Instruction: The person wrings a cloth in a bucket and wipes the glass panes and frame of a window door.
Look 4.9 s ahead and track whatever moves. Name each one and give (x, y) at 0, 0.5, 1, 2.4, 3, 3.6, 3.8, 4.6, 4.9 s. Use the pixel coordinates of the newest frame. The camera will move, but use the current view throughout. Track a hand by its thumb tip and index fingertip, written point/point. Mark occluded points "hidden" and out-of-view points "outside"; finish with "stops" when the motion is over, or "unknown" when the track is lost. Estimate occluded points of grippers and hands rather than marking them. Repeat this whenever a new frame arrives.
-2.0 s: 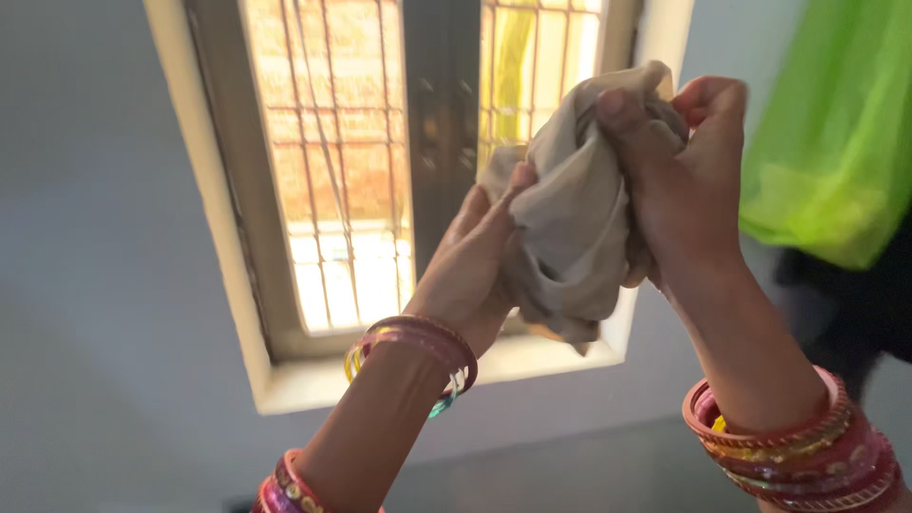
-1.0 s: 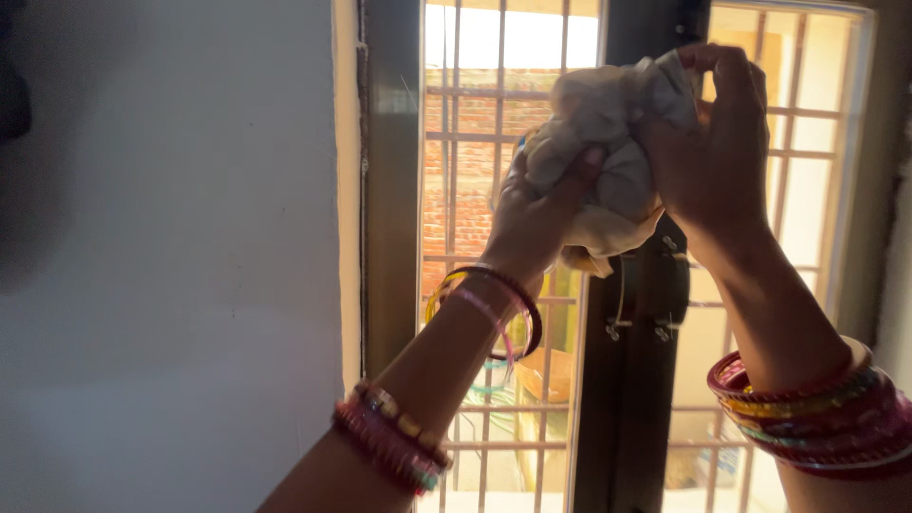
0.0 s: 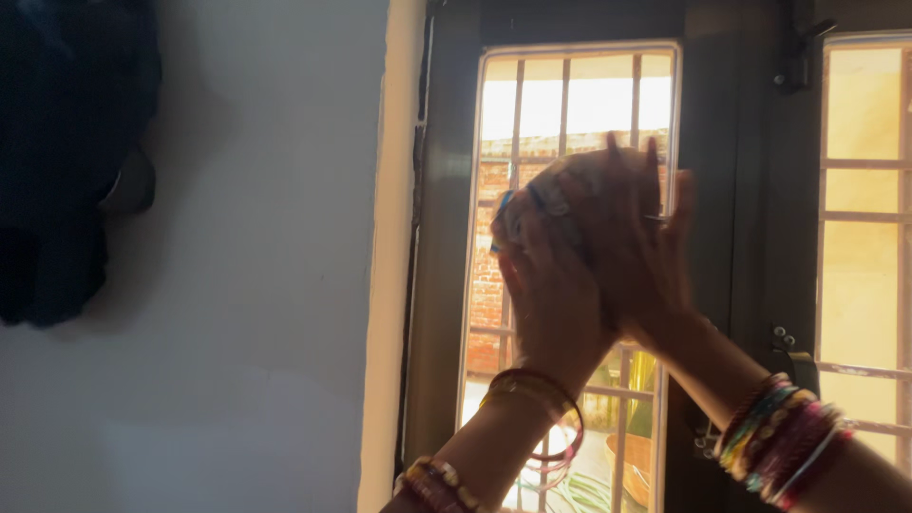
beige cloth with blue stripe: (577, 214) (528, 180) (551, 129) (553, 148) (586, 148) (612, 165) (572, 135) (563, 81) (569, 65)
left hand: (622, 287)/(541, 200) (580, 257)/(478, 170) (575, 214)/(540, 86) (597, 250)/(537, 110) (612, 238)/(566, 100) (649, 263)/(590, 131) (603, 235)/(553, 94) (594, 174)/(570, 35) (578, 166)/(556, 6)
right hand: (561, 270)/(567, 174) (509, 202)/(489, 153) (535, 152)/(532, 87) (562, 180)/(548, 100) (616, 219)/(579, 87) (633, 221)/(604, 117) (559, 173)/(553, 92) (603, 144)/(548, 24) (561, 85)/outside

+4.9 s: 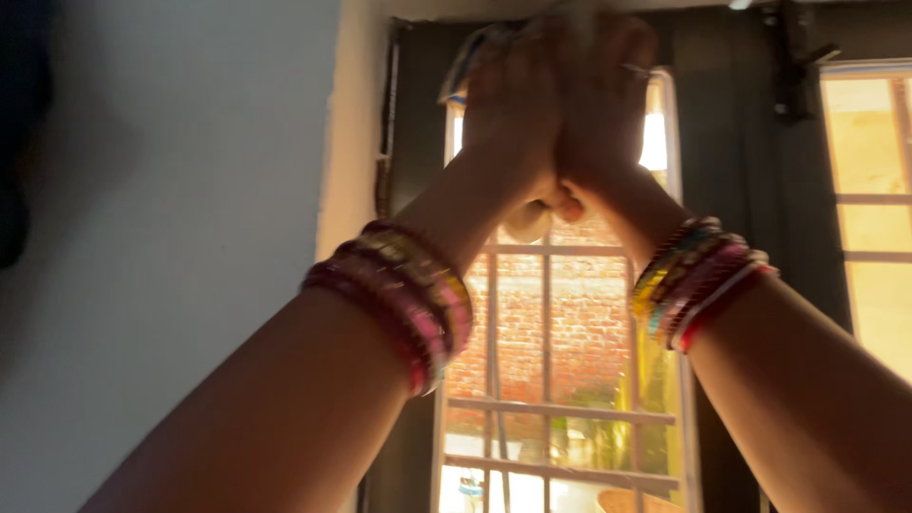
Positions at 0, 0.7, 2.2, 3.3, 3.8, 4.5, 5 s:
beige cloth with blue stripe: (549, 100) (461, 248) (459, 260) (460, 252) (461, 251) (501, 128) (652, 224)
left hand: (565, 213)/(532, 34) (532, 331)/(440, 232) (542, 335)/(434, 214) (549, 361)/(435, 222) (556, 360)/(433, 222) (560, 205)/(462, 66) (648, 296)/(646, 157)
right hand: (539, 123)/(541, 26) (461, 276)/(413, 212) (441, 375)/(414, 307) (455, 278)/(424, 204) (445, 261)/(420, 206) (467, 195)/(458, 143) (599, 233)/(633, 167)

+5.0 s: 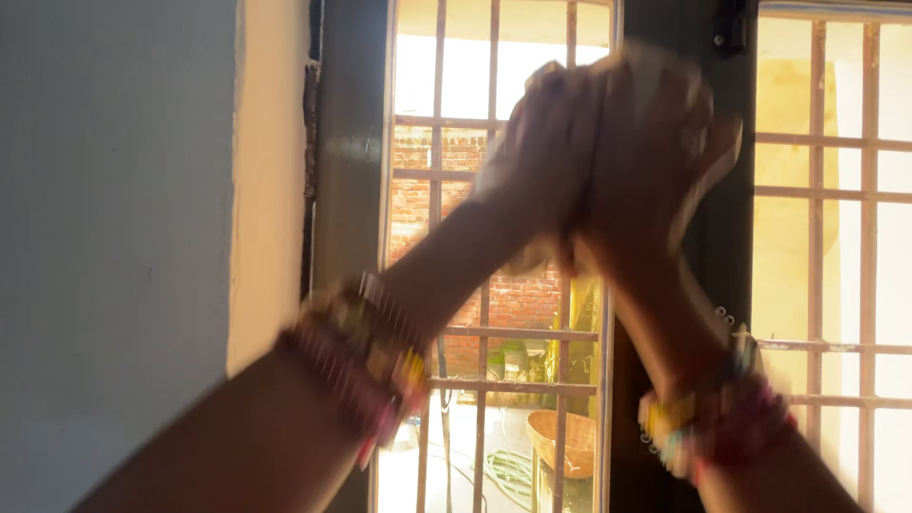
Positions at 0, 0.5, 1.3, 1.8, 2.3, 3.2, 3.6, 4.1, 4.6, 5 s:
beige cloth with blue stripe: (598, 143) (563, 98) (434, 145) (497, 87) (474, 149) (377, 101) (373, 151) (385, 146) (488, 31) (444, 29)
left hand: (588, 218)/(599, 70) (557, 198)/(530, 50) (477, 232)/(392, 103) (516, 166)/(469, 44) (505, 200)/(461, 132) (476, 228)/(352, 120) (498, 263)/(341, 135) (478, 263)/(355, 109) (499, 164)/outside (490, 143)/outside
right hand: (547, 152)/(585, 79) (535, 97)/(554, 15) (430, 170)/(403, 79) (485, 140)/(464, 34) (445, 186)/(423, 103) (369, 141)/(325, 77) (357, 181)/(306, 123) (366, 154)/(331, 79) (478, 75)/outside (468, 92)/outside

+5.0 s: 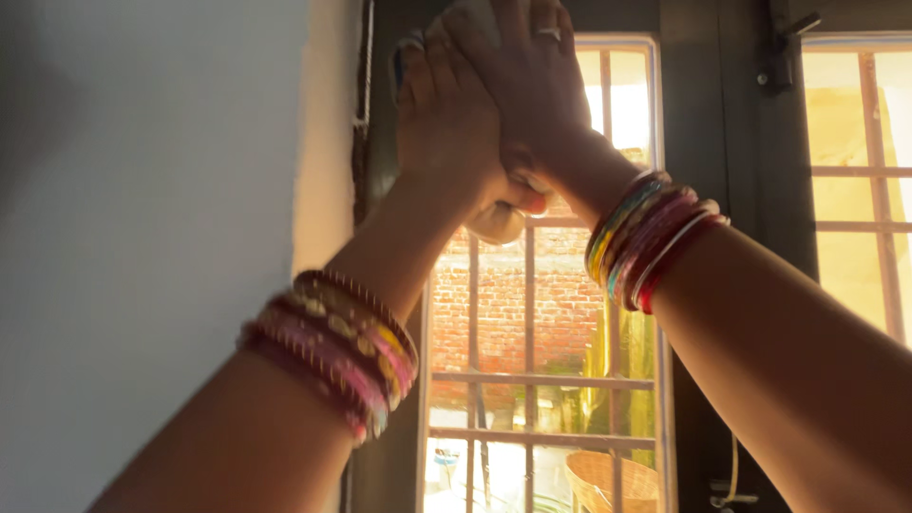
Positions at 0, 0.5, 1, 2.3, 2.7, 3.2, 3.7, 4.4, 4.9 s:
beige cloth with blue stripe: (482, 93) (617, 114) (608, 235) (431, 162) (417, 317) (421, 262) (452, 396) (418, 208) (419, 185)
left hand: (529, 196)/(455, 29) (584, 240)/(618, 66) (554, 328)/(574, 186) (477, 197)/(451, 93) (466, 371)/(396, 281) (512, 374)/(413, 230) (547, 450)/(444, 365) (496, 298)/(393, 163) (502, 295)/(414, 133)
right hand: (505, 147)/(459, 24) (610, 138)/(661, 47) (573, 235)/(628, 163) (420, 214)/(414, 155) (400, 325)/(386, 267) (410, 289)/(384, 216) (440, 397)/(398, 346) (406, 221)/(382, 150) (399, 218)/(380, 136)

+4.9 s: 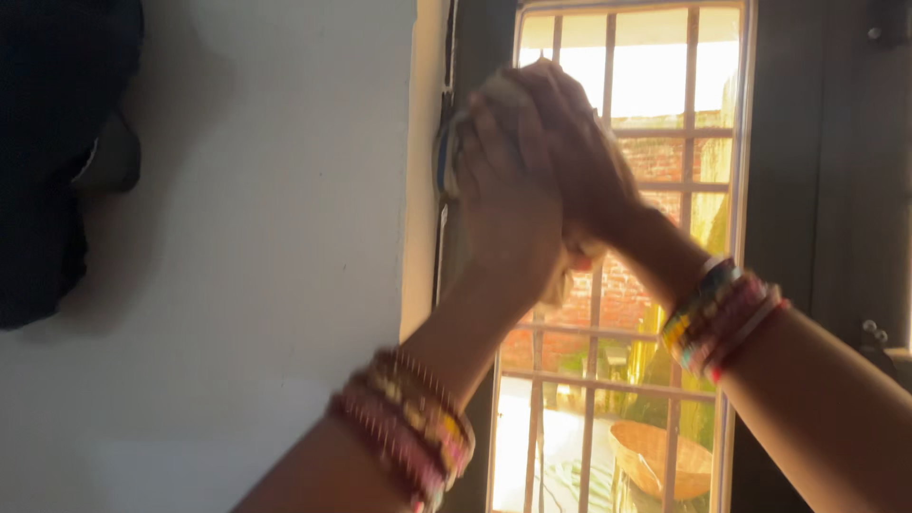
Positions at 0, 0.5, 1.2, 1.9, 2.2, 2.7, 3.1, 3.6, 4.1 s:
beige cloth with blue stripe: (513, 150) (546, 70) (756, 150) (630, 262) (644, 179) (525, 148) (508, 254) (527, 74) (712, 65)
left hand: (580, 254)/(512, 102) (586, 180)/outside (706, 280)/(798, 104) (635, 320)/(639, 216) (629, 236)/(667, 130) (550, 233)/(532, 112) (580, 340)/(512, 226) (570, 166)/(534, 7) (661, 175)/outside
right hand: (493, 179)/(483, 104) (561, 105)/outside (719, 163)/(809, 90) (604, 289)/(652, 212) (603, 179)/(643, 118) (509, 171)/(508, 98) (495, 253)/(490, 209) (532, 77)/(500, 18) unknown

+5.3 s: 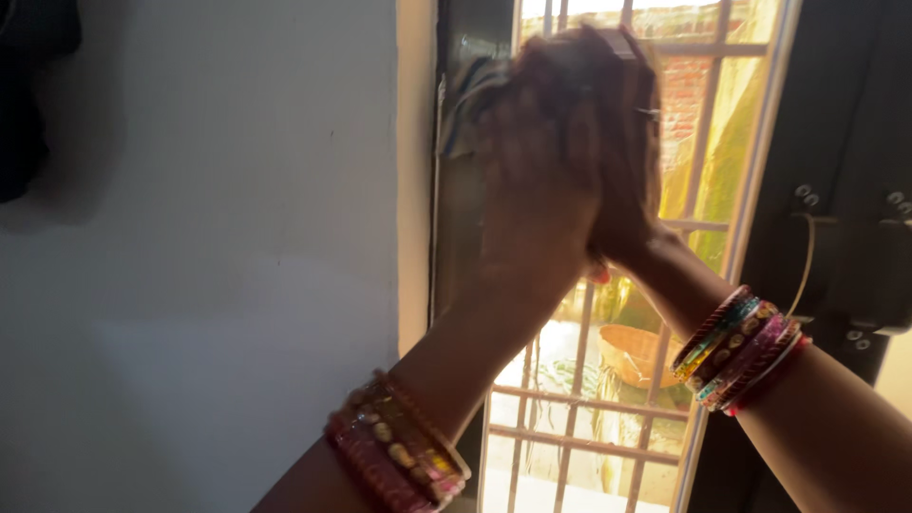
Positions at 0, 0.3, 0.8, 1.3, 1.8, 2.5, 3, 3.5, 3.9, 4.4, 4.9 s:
beige cloth with blue stripe: (549, 114) (497, 329) (498, 329) (491, 479) (601, 473) (585, 491) (723, 289) (684, 364) (620, 303) (599, 146) (645, 150)
left hand: (573, 205)/(581, 117) (543, 367)/(500, 311) (513, 386)/(505, 329) outside/(460, 480) outside/(625, 465) outside/(597, 485) (726, 374)/(753, 313) (697, 448)/(706, 378) (670, 374)/(645, 299) (640, 253)/(614, 102) (671, 245)/(668, 135)
right hand: (523, 163)/(532, 85) (500, 335)/(461, 300) (475, 343)/(460, 303) (486, 507)/(449, 473) (620, 469)/(593, 426) (597, 506)/(548, 475) (692, 310)/(712, 257) (659, 381)/(669, 329) (613, 315)/(622, 257) (592, 168)/(597, 95) (596, 203)/(602, 122)

